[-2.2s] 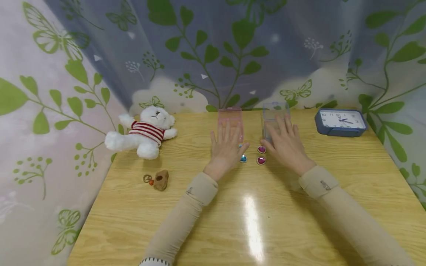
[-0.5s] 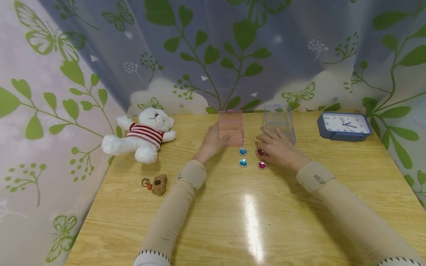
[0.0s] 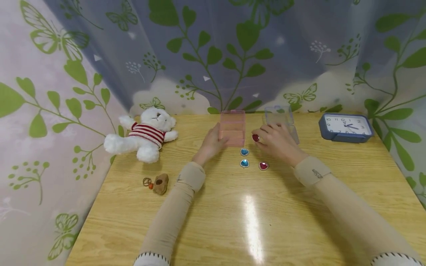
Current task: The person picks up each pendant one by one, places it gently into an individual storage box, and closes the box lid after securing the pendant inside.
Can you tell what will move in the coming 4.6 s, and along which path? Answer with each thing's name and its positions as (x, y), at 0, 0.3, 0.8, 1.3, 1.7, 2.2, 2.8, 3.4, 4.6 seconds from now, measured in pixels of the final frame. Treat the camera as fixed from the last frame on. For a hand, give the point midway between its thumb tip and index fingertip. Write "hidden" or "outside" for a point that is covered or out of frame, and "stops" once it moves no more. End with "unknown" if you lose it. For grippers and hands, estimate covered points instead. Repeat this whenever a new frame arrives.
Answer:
pink heart pendant: (256, 137) (252, 131) (247, 126) (237, 124) (231, 126) (227, 129) (227, 131) (227, 134) (227, 136)
right hand: (252, 138) (248, 132) (243, 128) (236, 126) (226, 128) (222, 134) (224, 136) (225, 133) (258, 144)

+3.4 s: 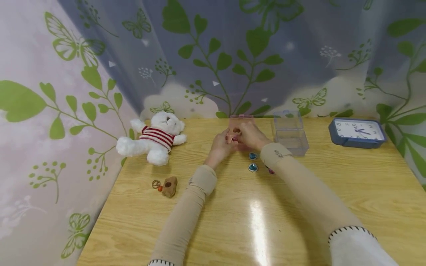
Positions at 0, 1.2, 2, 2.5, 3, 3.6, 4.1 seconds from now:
pink heart pendant: (271, 171) (271, 171) (271, 171) (272, 170) (272, 166) (271, 161) (270, 147)
right hand: (233, 136) (267, 148) (266, 168) (267, 170) (267, 167) (266, 160) (265, 147)

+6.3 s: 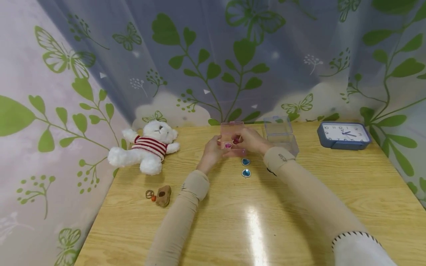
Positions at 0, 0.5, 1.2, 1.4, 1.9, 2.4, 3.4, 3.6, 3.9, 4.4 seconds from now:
left hand: (225, 142) (225, 142) (225, 141) (225, 141) (225, 141) (226, 140) (248, 160) stops
right hand: (232, 144) (236, 147) (233, 138) (239, 129) (268, 127) (279, 137) stops

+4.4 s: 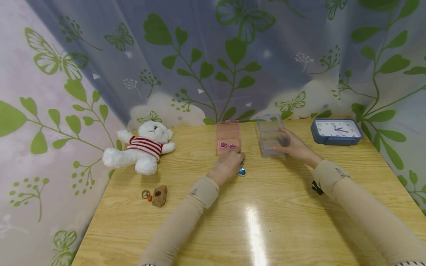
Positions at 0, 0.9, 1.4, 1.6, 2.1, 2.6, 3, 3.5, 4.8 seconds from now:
blue heart pendant: (242, 162) (250, 145) (256, 137) (258, 136) (262, 137) (265, 139) (266, 141) (267, 142) (263, 147)
left hand: (241, 160) (252, 145) (258, 137) (259, 136) (263, 136) (267, 139) (266, 141) (264, 141) (246, 145)

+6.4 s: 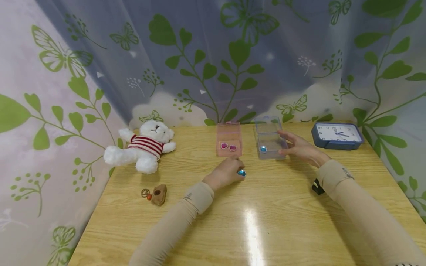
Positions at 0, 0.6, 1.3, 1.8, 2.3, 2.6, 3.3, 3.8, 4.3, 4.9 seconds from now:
blue heart pendant: (242, 173) (241, 169) (247, 156) (253, 144) (262, 139) (267, 139) (274, 141) (277, 143) (277, 149) (277, 149)
left hand: (243, 172) (243, 169) (247, 156) (254, 145) (262, 140) (266, 139) (272, 141) (275, 144) (274, 141) (255, 124)

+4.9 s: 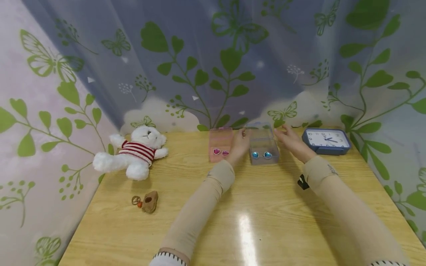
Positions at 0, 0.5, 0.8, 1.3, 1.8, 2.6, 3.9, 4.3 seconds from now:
left hand: (247, 129) (250, 130) (249, 128) (252, 127) (252, 130) (255, 138) (255, 148) (238, 130)
right hand: (275, 127) (271, 125) (273, 124) (275, 124) (273, 128) (269, 139) (269, 146) (262, 130)

